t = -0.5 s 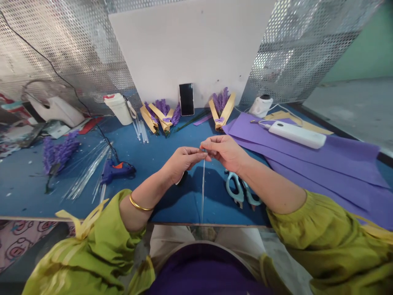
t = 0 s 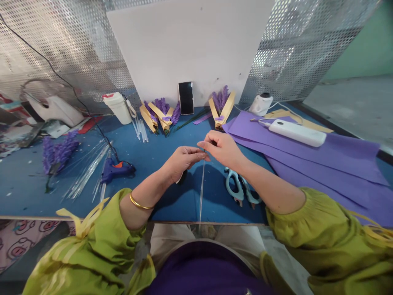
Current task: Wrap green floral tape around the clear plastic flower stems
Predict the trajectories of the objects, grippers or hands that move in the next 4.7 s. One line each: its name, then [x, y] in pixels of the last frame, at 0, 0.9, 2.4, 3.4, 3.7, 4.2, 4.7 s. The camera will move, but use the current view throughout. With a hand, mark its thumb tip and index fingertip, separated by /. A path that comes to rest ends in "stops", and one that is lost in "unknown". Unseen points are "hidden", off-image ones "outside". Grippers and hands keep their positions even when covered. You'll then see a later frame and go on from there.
thin clear flower stem: [202, 190] [203, 188] [201, 183] [198, 186] [194, 188] [197, 184] [196, 183]
right hand: [198, 140]/[206, 149] [203, 141]/[199, 147] [199, 144]/[203, 148] [198, 146]/[205, 152] [197, 145]/[209, 152] [200, 143]/[198, 145] [199, 141]/[213, 148]

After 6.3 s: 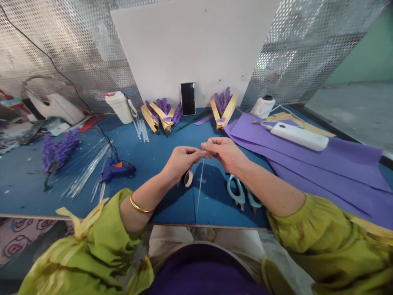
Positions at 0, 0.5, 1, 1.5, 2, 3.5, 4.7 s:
thin clear flower stem: [200, 184] [199, 181] [197, 182] [199, 177] [198, 175] [195, 170] [198, 170]
green floral tape roll: [187, 179] [189, 177] [189, 178] [189, 176] [189, 177] [189, 174] [190, 171]
right hand: [200, 145]/[212, 152] [202, 142]/[200, 147] [201, 143]/[212, 152] [202, 143]/[200, 148] [200, 142]/[213, 152] [203, 144]/[204, 149] [202, 143]/[200, 145]

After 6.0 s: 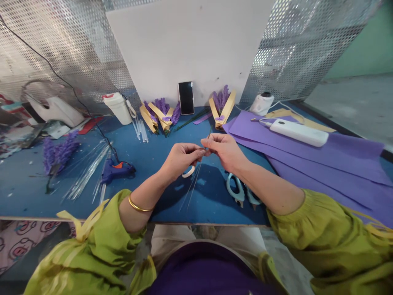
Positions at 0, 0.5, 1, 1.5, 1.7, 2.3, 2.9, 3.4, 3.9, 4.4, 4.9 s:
thin clear flower stem: [199, 168] [198, 166] [199, 164] [199, 164] [199, 162] [199, 164] [198, 162] [198, 162] [199, 161] stops
right hand: [200, 141]/[211, 149] [201, 141]/[202, 146] [200, 141]/[212, 149] [202, 139]/[202, 144] [201, 142]/[203, 147] [199, 143]/[211, 150] [202, 138]/[202, 143] [200, 143]/[209, 151] [200, 142]/[210, 149] [201, 142]/[200, 144] [199, 142]/[210, 150]

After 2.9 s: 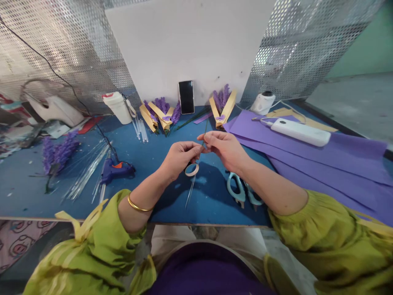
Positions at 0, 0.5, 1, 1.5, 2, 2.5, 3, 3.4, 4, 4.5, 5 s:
thin clear flower stem: [198, 162] [198, 162] [199, 161] [199, 159] [201, 160] [199, 160] [200, 158] [201, 155] [201, 159] [202, 152] [202, 154]
right hand: [203, 138]/[203, 143] [200, 143]/[210, 151] [200, 142]/[211, 149] [202, 141]/[201, 144] [200, 142]/[211, 150] [200, 141]/[209, 149] [201, 142]/[198, 143] [202, 140]/[210, 148] [200, 140]/[210, 147] [201, 143]/[207, 148] [199, 142]/[211, 149]

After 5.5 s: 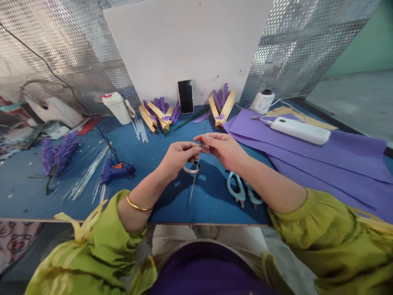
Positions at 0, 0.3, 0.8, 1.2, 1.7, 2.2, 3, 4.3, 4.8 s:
thin clear flower stem: [200, 156] [201, 153] [202, 154] [200, 154] [201, 151] [202, 151] [206, 150] [210, 155] [203, 151]
green floral tape roll: [192, 166] [191, 168] [189, 168] [189, 166] [188, 167] [189, 167] [190, 170] [191, 174] [191, 170]
left hand: [203, 148]/[204, 153] [206, 149]/[205, 155] [208, 151]/[206, 156] [205, 149]/[204, 154] [207, 151]/[204, 156] [209, 150]/[206, 156] [210, 155]/[209, 161] [212, 161]/[211, 168] [208, 150]/[209, 159]
right hand: [201, 138]/[198, 143] [200, 141]/[204, 148] [198, 142]/[210, 150] [200, 139]/[199, 143] [198, 144]/[209, 151] [198, 143]/[209, 150] [206, 135]/[216, 143] [221, 118]/[222, 123] [206, 138]/[202, 144]

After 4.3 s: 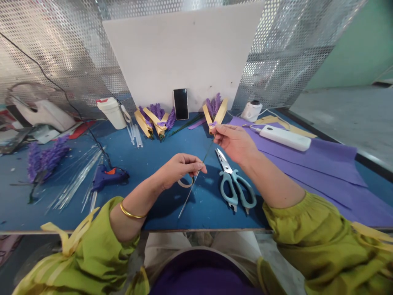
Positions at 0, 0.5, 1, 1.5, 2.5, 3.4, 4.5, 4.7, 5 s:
thin clear flower stem: [204, 161] [197, 157] [201, 157] [198, 158] [202, 155] [200, 150] [200, 151] [202, 153] [201, 150]
left hand: [205, 166]/[205, 173] [202, 156]/[202, 164] [202, 158]/[203, 167] [202, 160]/[202, 165] [203, 160]/[200, 166] [201, 157]/[200, 160] stops
right hand: [214, 126]/[215, 131] [200, 144]/[196, 150] [200, 143]/[201, 152] [199, 143]/[199, 151] [196, 145]/[208, 151] [199, 145]/[197, 150] [199, 143]/[206, 151] [197, 143]/[208, 151] [199, 140]/[201, 148]

